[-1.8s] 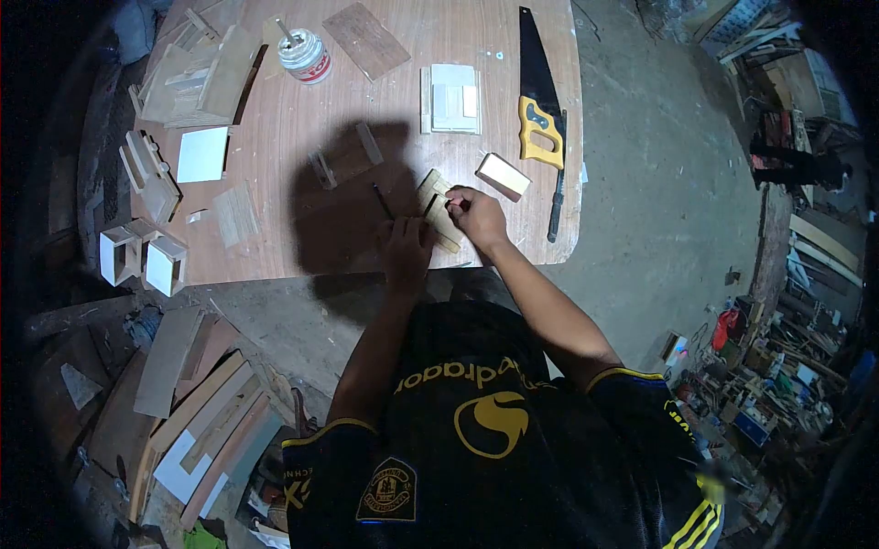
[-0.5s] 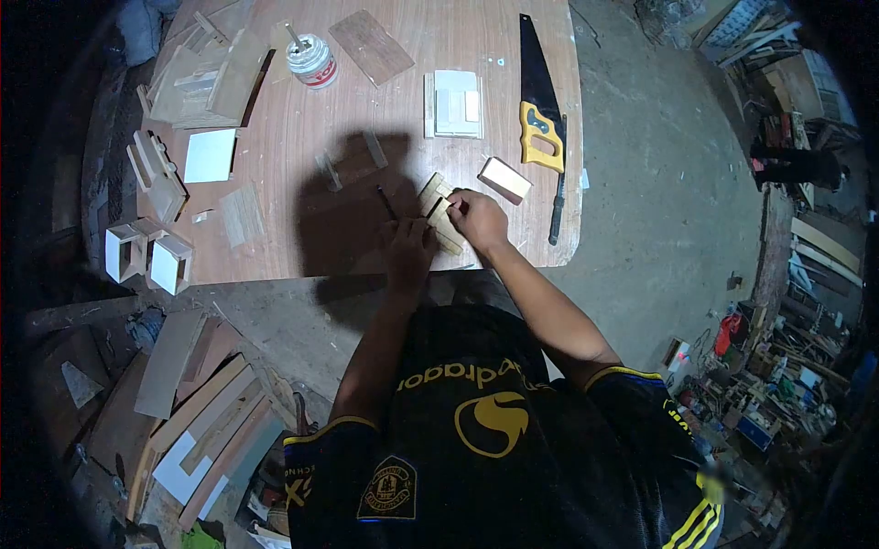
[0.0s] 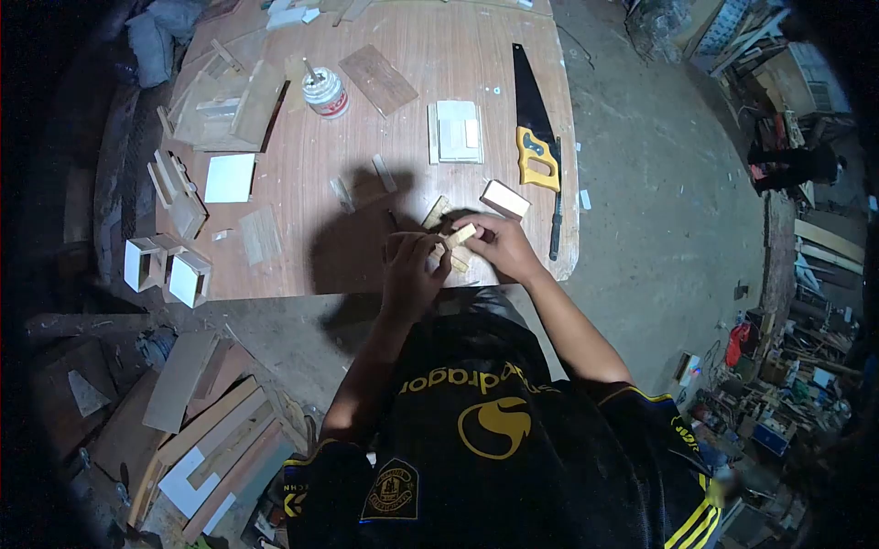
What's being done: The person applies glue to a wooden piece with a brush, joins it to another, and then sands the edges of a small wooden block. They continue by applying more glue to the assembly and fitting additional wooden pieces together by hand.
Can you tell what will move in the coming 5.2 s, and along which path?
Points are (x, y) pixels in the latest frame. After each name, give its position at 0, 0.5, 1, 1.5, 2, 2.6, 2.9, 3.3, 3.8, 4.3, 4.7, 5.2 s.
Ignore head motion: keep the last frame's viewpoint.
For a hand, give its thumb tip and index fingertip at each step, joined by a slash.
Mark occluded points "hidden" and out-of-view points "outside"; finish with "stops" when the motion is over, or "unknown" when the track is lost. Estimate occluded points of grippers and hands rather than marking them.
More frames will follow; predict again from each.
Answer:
small wooden block: (460, 236) (427, 254) (369, 310) hidden hidden (345, 294) (385, 293) (439, 293) (503, 292) (562, 331) (564, 361) (596, 372)
yellow sanding block with red-brown sandpaper: (505, 200) (505, 200) (501, 194) (524, 250) (570, 287) (627, 234) (573, 290) (520, 339) (562, 249) (607, 308) (648, 326) (660, 338)
left hand: (442, 251)/(437, 238) (433, 275)/(427, 257) (353, 326)/(373, 304) (423, 293)/(437, 292) (507, 300)/(513, 289) (325, 292)/(365, 275) (407, 317)/(406, 267) (456, 314)/(462, 289) (492, 318)/(506, 262) (559, 356)/(547, 306) (563, 370)/(562, 359) (603, 373)/(597, 365)
right hand: (469, 242)/(461, 224) (446, 277)/(437, 257) (508, 215)/(518, 189) (498, 293)/(537, 204) (564, 323)/(622, 240) (636, 253)/(644, 195) (558, 330)/(607, 243) (529, 375)/(563, 334) (577, 285)/(596, 258) (611, 337)/(631, 309) (644, 340)/(662, 297) (657, 361)/(676, 309)

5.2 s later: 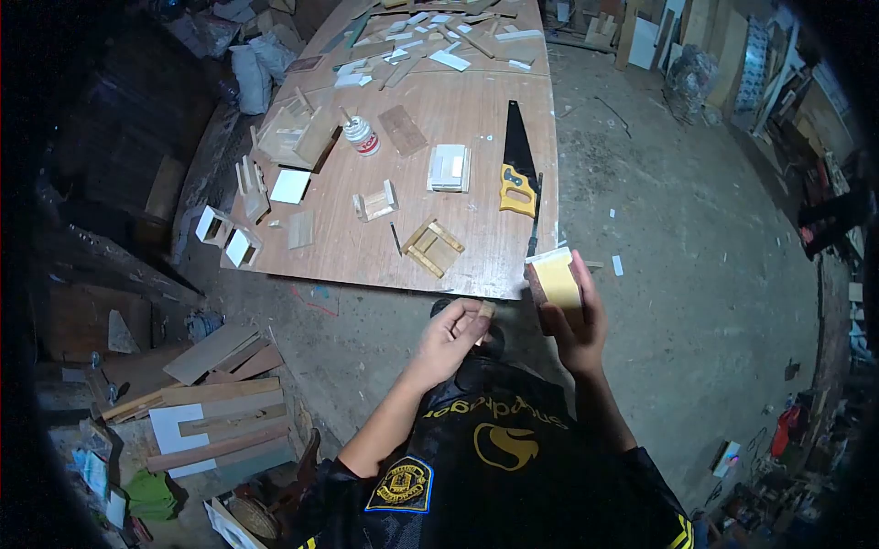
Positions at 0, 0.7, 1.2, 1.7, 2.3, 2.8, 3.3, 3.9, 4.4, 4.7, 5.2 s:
small wooden block: (482, 321) (493, 347) hidden hidden hidden (440, 319) (467, 320) (442, 313) (459, 309) (478, 299) (469, 244)
yellow sanding block with red-brown sandpaper: (556, 290) (520, 319) (544, 309) (535, 311) (495, 302) (488, 295) (488, 285) (468, 293) (487, 279) (512, 264) (506, 229)
left hand: (486, 319)/(489, 317) (490, 333)/(490, 328) (483, 337)/(491, 318) (490, 333)/(498, 312) (432, 310)/(459, 309) (423, 296)/(452, 310) (459, 303)/(463, 291) (427, 283)/(442, 293) (432, 281)/(461, 266) (459, 266)/(479, 271) (456, 201)/(482, 223)
right hand: (544, 307)/(574, 258) (520, 324)/(537, 285) (533, 329)/(551, 270) (526, 329)/(543, 272) (497, 332)/(509, 269) (478, 330)/(500, 267) (481, 316)/(510, 250) (457, 314)/(483, 257) (472, 308)/(506, 244) (496, 293)/(538, 229) (477, 251)/(545, 205)

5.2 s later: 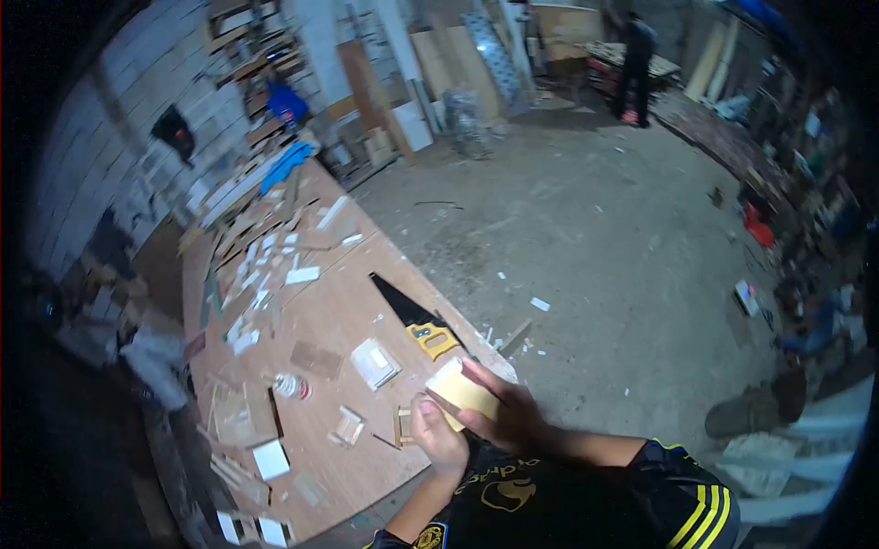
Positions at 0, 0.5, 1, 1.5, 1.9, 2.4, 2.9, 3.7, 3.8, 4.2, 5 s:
small wooden block: (449, 417) (408, 406) (402, 417) (405, 437) (351, 400) (360, 390) (372, 425) (339, 446) (341, 447) (345, 457) (371, 471)
yellow sanding block with red-brown sandpaper: (461, 393) (435, 400) (410, 391) (389, 394) (380, 386) (424, 292) (374, 430) (358, 393) (358, 402) (358, 401) (360, 445)
left hand: (420, 403)/(444, 398) (387, 389)/(416, 388) (367, 399)/(397, 381) (365, 420)/(377, 409) (334, 395)/(363, 377) (333, 385)/(372, 389) (353, 438)/(366, 427) (328, 460)/(346, 444) (333, 455)/(345, 442) (334, 458)/(337, 445) (348, 477)/(354, 461)
right hand: (460, 420)/(468, 358) (434, 422)/(447, 369) (407, 417)/(414, 371) (388, 423)/(389, 371) (384, 413)/(382, 359) (435, 303)/(423, 270) (394, 420)/(362, 413) (371, 407)/(341, 369) (370, 413)/(340, 380) (368, 409)/(345, 383) (378, 459)/(343, 428)

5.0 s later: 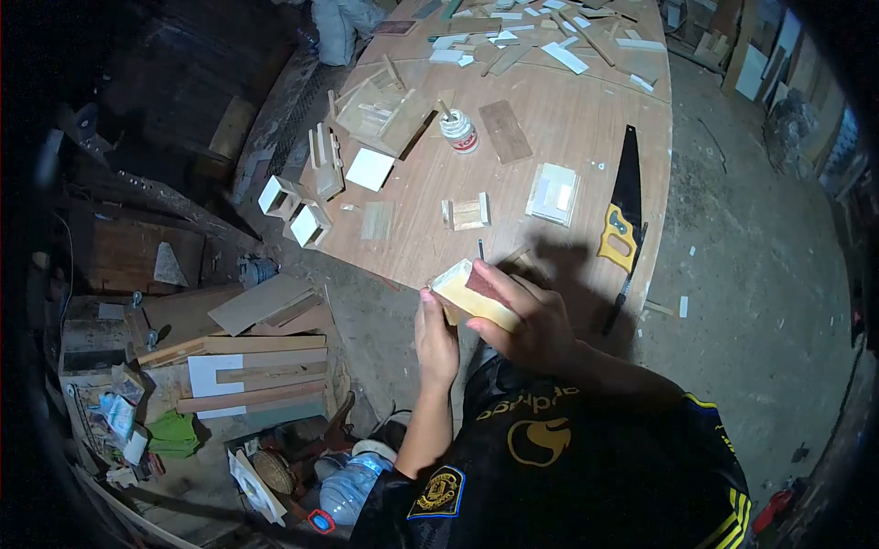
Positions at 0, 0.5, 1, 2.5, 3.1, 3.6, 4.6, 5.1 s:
small wooden block: (448, 310) (432, 327) (423, 358) (402, 357) (415, 351) (427, 346) (426, 367) (434, 376)
yellow sanding block with red-brown sandpaper: (474, 296) (551, 262) (506, 316) (465, 314) (488, 319) (515, 292) (510, 303) (519, 327)
left hand: (421, 295)/(445, 279) (402, 313)/(454, 311) (392, 362)/(444, 348) (373, 344)/(409, 358) (389, 334)/(420, 356) (399, 332)/(438, 350) (389, 369)/(443, 364) (394, 375)/(451, 375)
right hand: (473, 329)/(479, 262) (536, 291)/(567, 222) (500, 344)/(507, 286) (463, 345)/(469, 293) (483, 347)/(480, 311) (497, 346)/(499, 314) (500, 345)/(503, 336) (517, 360)/(521, 355)

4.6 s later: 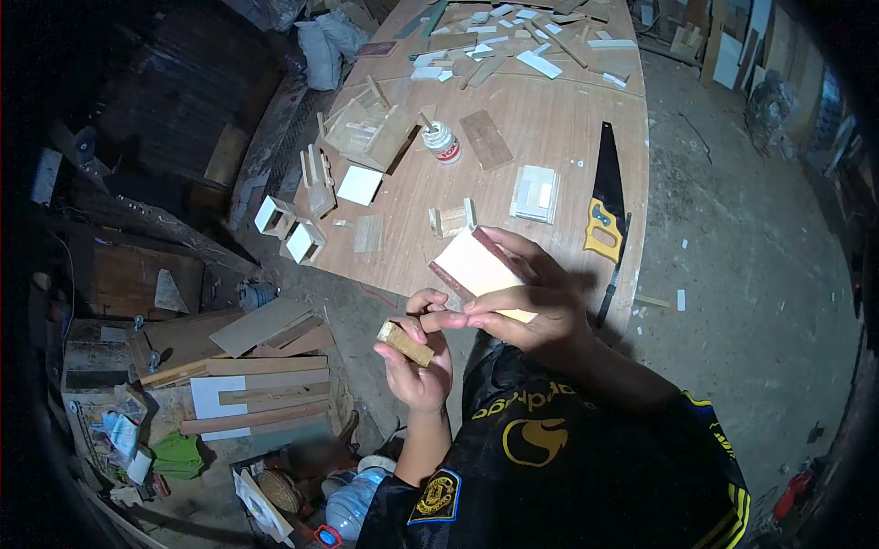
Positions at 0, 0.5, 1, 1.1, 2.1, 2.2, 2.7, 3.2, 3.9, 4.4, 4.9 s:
small wooden block: (407, 343) (415, 353) (417, 360) (414, 361) (306, 394) (293, 400) (280, 405) (275, 402) (276, 368) (301, 362) (287, 365)
yellow sanding block with red-brown sandpaper: (482, 274) (492, 296) (499, 309) (496, 311) (341, 355) (323, 362) (306, 366) (305, 366) (328, 356) (300, 369) (318, 369)
left hand: (371, 347)/(423, 340) (377, 353)/(432, 351) (378, 359)/(435, 358) (377, 361)/(432, 359) (283, 403)/(325, 385) (270, 409)/(314, 390) (265, 418)/(300, 398) (259, 407)/(291, 391) (255, 370)/(278, 346) (275, 357)/(306, 335) (296, 385)/(287, 351)
right hand: (477, 319)/(476, 304) (495, 332)/(495, 321) (499, 348)/(504, 338) (497, 351)/(503, 341) (356, 390)/(331, 354) (336, 402)/(321, 344) (318, 391)/(307, 383) (313, 390)/(309, 381) (329, 364)/(335, 333) (308, 390)/(307, 340) (317, 393)/(322, 332)

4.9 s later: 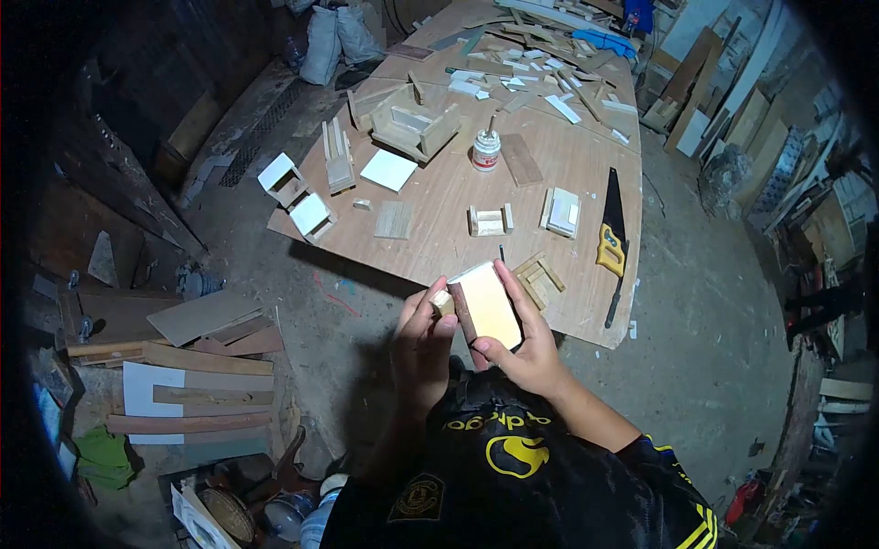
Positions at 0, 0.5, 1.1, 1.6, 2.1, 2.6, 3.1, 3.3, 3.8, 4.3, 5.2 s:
small wooden block: (442, 305) (445, 316) (466, 334) (459, 335) (471, 353) (465, 352) (468, 353) (468, 344) (461, 341) (478, 346) (459, 316)
yellow sanding block with red-brown sandpaper: (486, 310) (506, 301) (492, 312) (521, 300) (494, 332) (500, 343) (495, 330) (511, 321) (503, 325) (494, 294) (495, 296)
left hand: (457, 331)/(442, 286) (443, 323)/(442, 297) (459, 340)/(461, 327) (442, 346)/(451, 331) (455, 356)/(455, 339) (458, 351)/(470, 347) (451, 351)/(477, 347) (449, 345)/(470, 348) (468, 342)/(472, 324) (470, 356)/(464, 339) (462, 323)/(464, 307)
right hand: (477, 343)/(503, 265) (498, 332)/(519, 260) (494, 340)/(497, 271) (516, 331)/(529, 255) (501, 358)/(498, 288) (508, 364)/(506, 295) (506, 351)/(505, 281) (510, 350)/(513, 277) (509, 348)/(512, 281) (502, 321)/(496, 263) (495, 320)/(497, 255)

